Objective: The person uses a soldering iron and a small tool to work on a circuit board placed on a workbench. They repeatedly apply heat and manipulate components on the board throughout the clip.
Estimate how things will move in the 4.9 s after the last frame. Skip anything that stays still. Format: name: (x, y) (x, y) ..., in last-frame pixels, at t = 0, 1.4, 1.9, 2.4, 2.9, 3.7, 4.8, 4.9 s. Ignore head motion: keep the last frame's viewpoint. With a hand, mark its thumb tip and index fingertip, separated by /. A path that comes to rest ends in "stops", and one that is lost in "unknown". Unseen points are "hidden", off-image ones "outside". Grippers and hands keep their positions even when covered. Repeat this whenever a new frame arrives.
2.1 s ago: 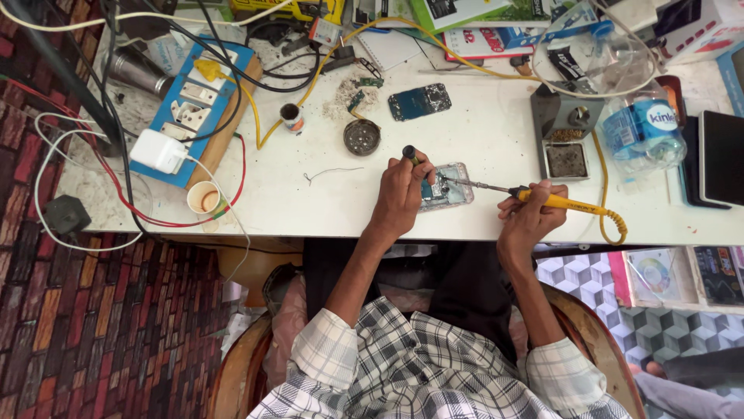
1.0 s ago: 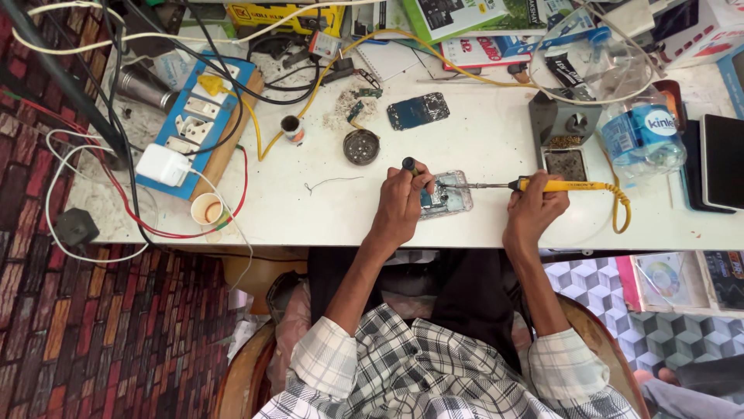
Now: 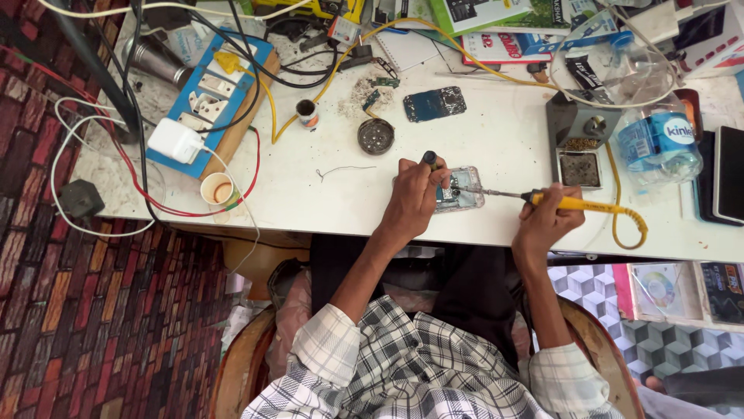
yellow soldering iron: (552, 200) (543, 228) (545, 233) (549, 232) (560, 193) (555, 198) stops
right hand: (559, 182)/(549, 200) (546, 211)/(541, 221) (549, 216)/(545, 228) (557, 214)/(550, 228) (578, 174)/(559, 190) (566, 179)/(551, 194) (565, 187)/(552, 196) (570, 187)/(553, 196)

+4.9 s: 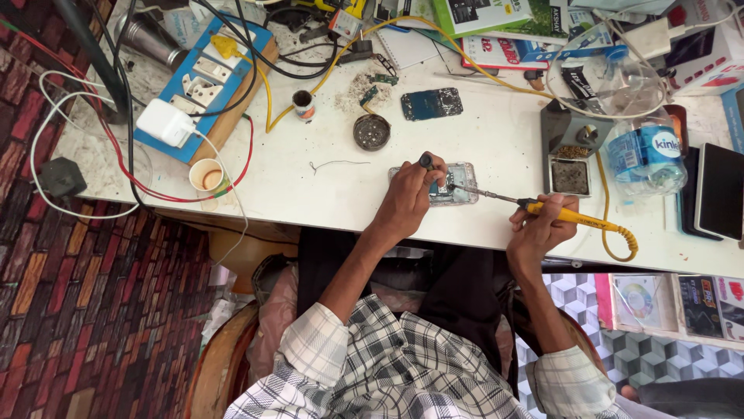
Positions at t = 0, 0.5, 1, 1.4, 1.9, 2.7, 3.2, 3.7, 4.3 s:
small black and green screwdriver: (429, 168) (431, 170) (427, 171) (424, 165) (419, 163) (419, 159) (408, 158) (424, 161) (433, 166)
left hand: (437, 169)/(442, 176) (437, 171)/(442, 179) (432, 170)/(440, 176) (433, 164)/(434, 176) (427, 164)/(435, 174) (430, 156)/(439, 162) (418, 152)/(431, 155) (433, 163)/(442, 163) (440, 167)/(449, 162)

